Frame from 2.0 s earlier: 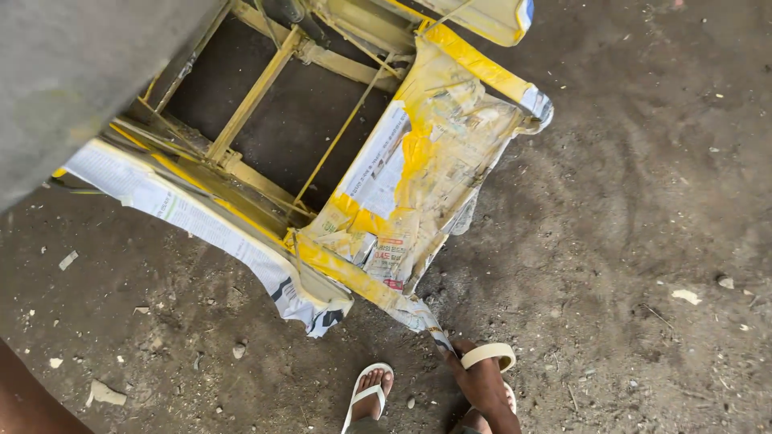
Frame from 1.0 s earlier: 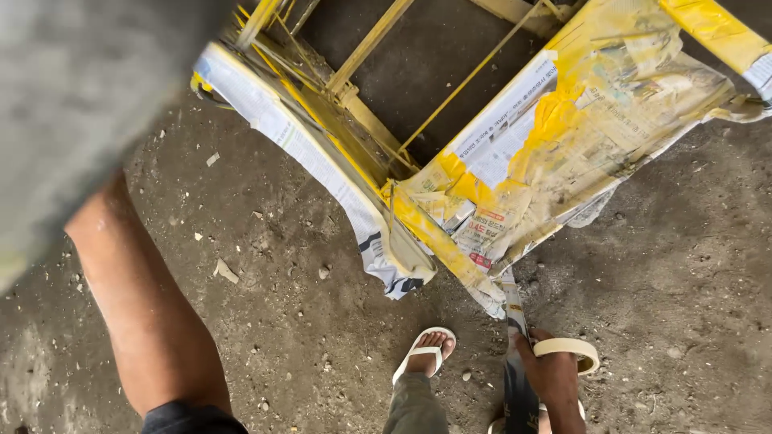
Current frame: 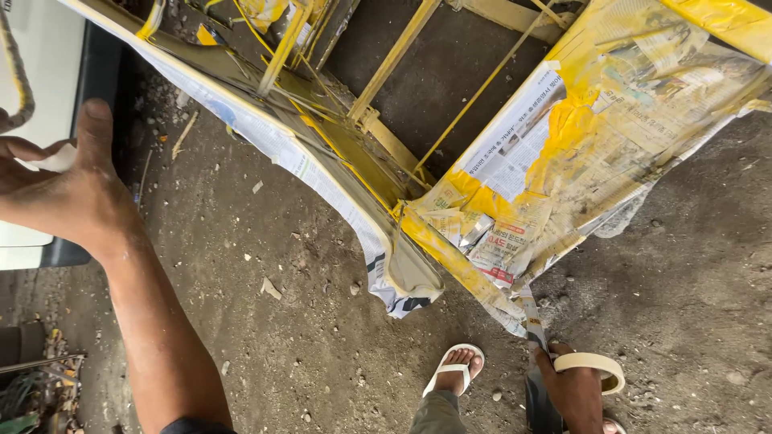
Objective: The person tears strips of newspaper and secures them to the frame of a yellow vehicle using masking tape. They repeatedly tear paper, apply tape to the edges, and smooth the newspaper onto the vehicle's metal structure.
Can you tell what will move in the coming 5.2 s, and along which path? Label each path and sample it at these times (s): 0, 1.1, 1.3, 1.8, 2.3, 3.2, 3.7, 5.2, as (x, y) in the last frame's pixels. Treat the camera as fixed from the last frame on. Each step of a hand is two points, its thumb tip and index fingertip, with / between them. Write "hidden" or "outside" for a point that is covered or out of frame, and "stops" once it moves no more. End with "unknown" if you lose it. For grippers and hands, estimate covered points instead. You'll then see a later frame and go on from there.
masking tape roll: (590, 369) (521, 347) (507, 344) (505, 345) (507, 346) (509, 347) (511, 345) outside
long narrow newspaper strip: (537, 368) (473, 352) (460, 351) (456, 351) (458, 349) (465, 357) (469, 360) outside
small piece of masking tape: (54, 158) (52, 161) (48, 162) (51, 163) (55, 174) (57, 170) (68, 170) hidden
left hand: (101, 134)/(49, 134) (77, 122)/outside (74, 126)/(11, 144) (75, 122)/(12, 146) (76, 139)/outside (71, 106)/outside (94, 106)/outside (283, 414)/(300, 359)
right hand: (538, 353)/(548, 348) (475, 361)/(479, 360) (462, 357)/(466, 358) (461, 361)/(465, 350) (464, 360)/(468, 353) (465, 357)/(473, 354) (468, 352)/(474, 352) outside

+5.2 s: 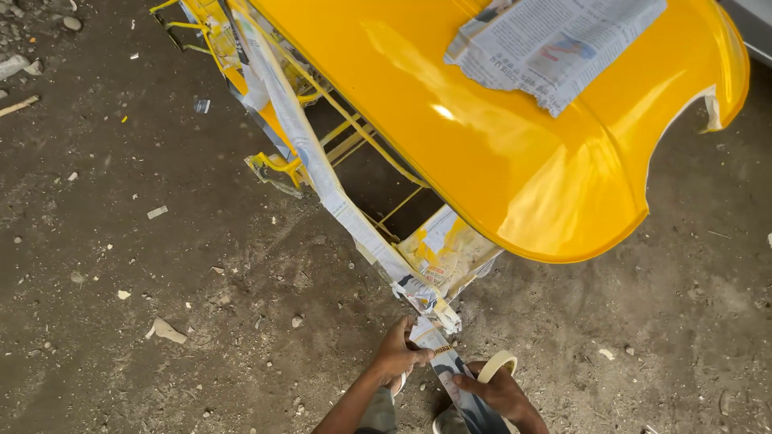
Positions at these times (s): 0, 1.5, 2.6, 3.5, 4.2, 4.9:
masking tape roll: (497, 366) (423, 415) outside outside outside outside
long narrow newspaper strip: (456, 376) (375, 422) outside (677, 419) outside (766, 176)
left hand: (432, 354)/(423, 327) (354, 389)/(357, 385) (413, 400)/(401, 385) (592, 357)/(583, 363) (739, 280)/(730, 281) (747, 180)/(736, 183)
right hand: (457, 378)/(459, 385) (377, 431)/(391, 433) outside (688, 425)/(683, 419) outside outside/(765, 173)

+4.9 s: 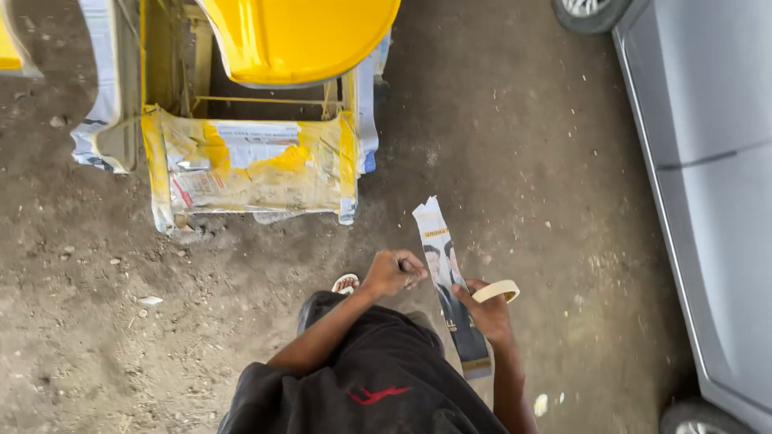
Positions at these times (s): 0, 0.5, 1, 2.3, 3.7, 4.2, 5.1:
masking tape roll: (496, 292) (523, 238) (533, 229) (549, 214) (572, 62) outside outside
long narrow newspaper strip: (451, 289) (479, 265) (507, 262) (514, 248) (519, 101) (471, 56) (497, 79)
left hand: (424, 275)/(419, 273) (478, 232)/(465, 249) (511, 261)/(497, 249) (525, 243)/(512, 241) (506, 100)/(489, 106) (475, 80)/(469, 91) (506, 101)/(498, 100)
right hand: (455, 289)/(457, 289) (503, 266)/(497, 259) (517, 258)/(508, 255) (523, 239)/(515, 232) (548, 89)/(540, 90) outside outside

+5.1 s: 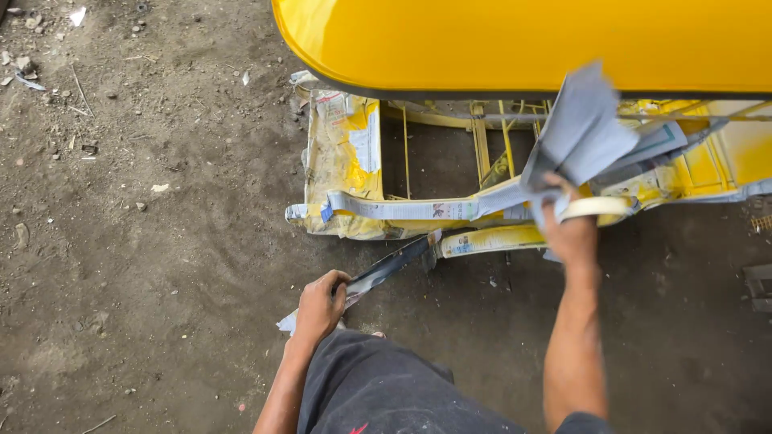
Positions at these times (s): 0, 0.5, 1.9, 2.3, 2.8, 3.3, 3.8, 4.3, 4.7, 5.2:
masking tape roll: (595, 210) (509, 342) (482, 132) (478, 134) (488, 215) (491, 299) (405, 322) (458, 343) (467, 334) (485, 321)
long narrow newspaper strip: (372, 277) (373, 318) (351, 269) (344, 266) (374, 249) (387, 279) (441, 314) (415, 310) (446, 312) (443, 304)
torn newspaper sheet: (579, 135) (479, 356) (368, 316) (355, 316) (364, 298) (369, 329) (371, 363) (397, 377) (431, 379) (411, 335)
left hand: (344, 286)/(347, 279) (345, 328)/(352, 325) (312, 314)/(313, 315) (299, 310)/(297, 310) (317, 272)/(315, 277) (328, 297)/(325, 303) (363, 319)/(359, 321) (388, 331)/(372, 320) (398, 347)/(393, 335) (383, 339)/(380, 326)
right hand: (545, 201)/(546, 179) (475, 345)/(480, 322) (463, 107)/(461, 106) (449, 113)/(447, 119) (446, 203)/(446, 207) (452, 291)/(476, 264) (367, 355)/(366, 308) (409, 354)/(412, 337) (413, 343)/(425, 327) (443, 329)/(443, 314)

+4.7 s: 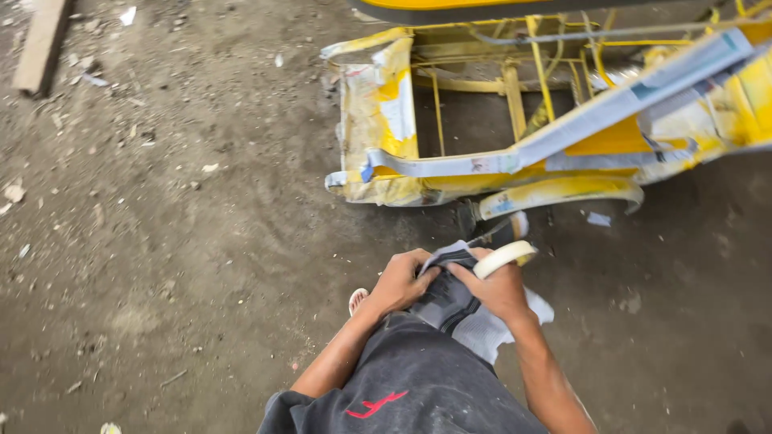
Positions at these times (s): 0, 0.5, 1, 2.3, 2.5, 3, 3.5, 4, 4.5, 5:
masking tape roll: (504, 258) (521, 248) (521, 251) (517, 267) (522, 267) (500, 283) (539, 284) (579, 294) (541, 295) (531, 299)
long narrow newspaper strip: (482, 237) (479, 233) (417, 261) (484, 265) (477, 264) (466, 283) (475, 287) (505, 286) (500, 255) (484, 281)
torn newspaper sheet: (470, 301) (448, 267) (463, 291) (488, 299) (477, 299) (481, 299) (491, 298) (493, 319) (489, 321) (468, 309)
left hand: (437, 271)/(431, 264) (422, 269)/(418, 259) (407, 279)/(399, 270) (447, 295)/(448, 283) (441, 290)/(441, 279) (441, 310)/(447, 292) (455, 309)/(451, 296) (457, 283)/(456, 276) (491, 314)/(493, 249) (454, 292)/(486, 289)
right hand: (451, 269)/(462, 255) (480, 259)/(479, 247) (476, 278)/(480, 263) (476, 293)/(487, 286) (476, 287)/(483, 277) (466, 303)/(465, 292) (503, 301)/(501, 292) (533, 310)/(534, 301) (501, 313)/(500, 288) (486, 316)/(487, 300)

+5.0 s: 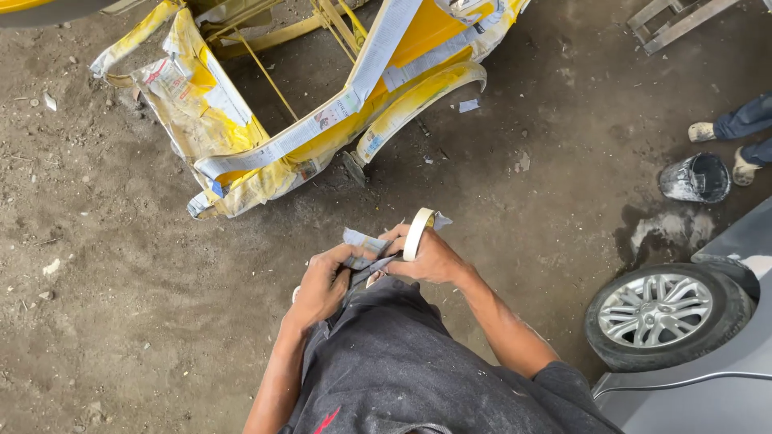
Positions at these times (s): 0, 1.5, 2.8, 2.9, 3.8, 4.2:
masking tape roll: (419, 234) (407, 234) (496, 217) (495, 217) (502, 289) (531, 294)
long narrow newspaper strip: (368, 244) (373, 239) (391, 255) (394, 258) (392, 332) (414, 331)
torn newspaper sheet: (368, 277) (373, 314) (381, 307) (384, 310) (369, 388) (393, 391)
left hand: (343, 273)/(370, 253) (348, 276)/(330, 239) (330, 285)/(323, 279) (333, 289)/(326, 284) (325, 369)/(315, 371) (348, 368)/(337, 366)
right hand: (388, 272)/(382, 257) (383, 251)/(372, 207) (456, 234)/(457, 226) (457, 236)/(455, 228) (459, 306)/(459, 298) (485, 303)/(482, 294)

